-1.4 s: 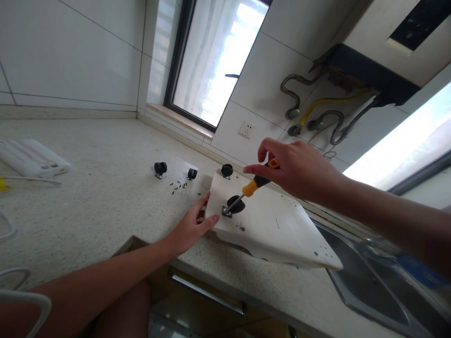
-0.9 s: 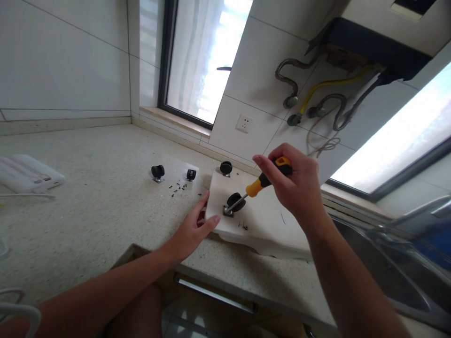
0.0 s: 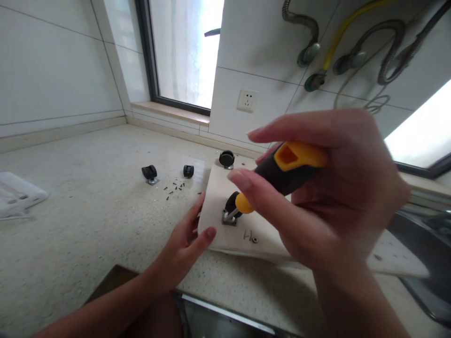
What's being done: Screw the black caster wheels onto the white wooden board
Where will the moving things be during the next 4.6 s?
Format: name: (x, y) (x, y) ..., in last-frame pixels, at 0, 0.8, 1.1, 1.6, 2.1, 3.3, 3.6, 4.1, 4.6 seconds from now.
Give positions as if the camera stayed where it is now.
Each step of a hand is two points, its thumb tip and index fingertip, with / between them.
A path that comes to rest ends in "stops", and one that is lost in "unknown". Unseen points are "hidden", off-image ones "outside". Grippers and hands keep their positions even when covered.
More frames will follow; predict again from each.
yellow and black screwdriver: (259, 186) (263, 192) (252, 183) (256, 188) (266, 188) (438, 140) outside outside (448, 126)
small dark screw: hidden hidden hidden hidden hidden (230, 166) (236, 175) stops
left hand: (215, 224)/(209, 192) (215, 223)/(208, 192) (217, 233)/(215, 203) (226, 245)/(223, 214) (223, 245)/(222, 213) (230, 167)/(229, 160) (238, 174)/(246, 171) (240, 171)/(244, 167) (237, 167)/(245, 163)
right hand: (238, 180)/(251, 140) (267, 150)/(254, 146) (269, 154)/(252, 104) (210, 184)/(205, 123) (281, 142)/(282, 129) unknown

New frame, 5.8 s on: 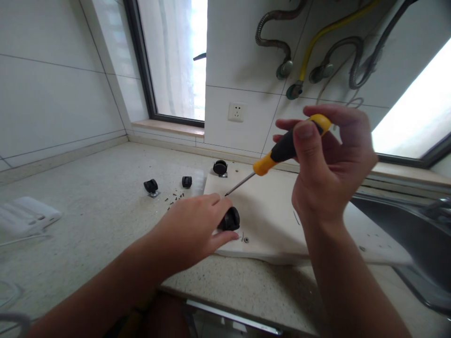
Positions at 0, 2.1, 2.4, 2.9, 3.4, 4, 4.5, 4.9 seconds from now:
yellow and black screwdriver: (276, 155) hidden (224, 170) (221, 172) (219, 172) (217, 178) (219, 171) (217, 175)
small dark screw: (225, 195) hidden (193, 202) hidden hidden hidden hidden hidden
left hand: (238, 233)/(228, 216) (243, 238)/(245, 222) (249, 245)/(246, 220) (241, 246)/(243, 221) (242, 245)/(244, 220) stops

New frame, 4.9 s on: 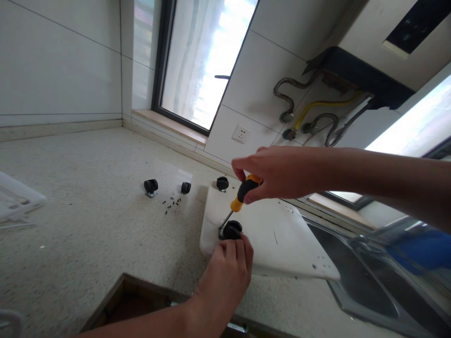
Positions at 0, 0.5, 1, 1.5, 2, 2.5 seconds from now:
right hand: (237, 202)/(245, 182) (232, 190)/(254, 183) (240, 210)/(245, 192) (235, 199)/(243, 183) (234, 195)/(245, 187) (241, 190)/(263, 189)

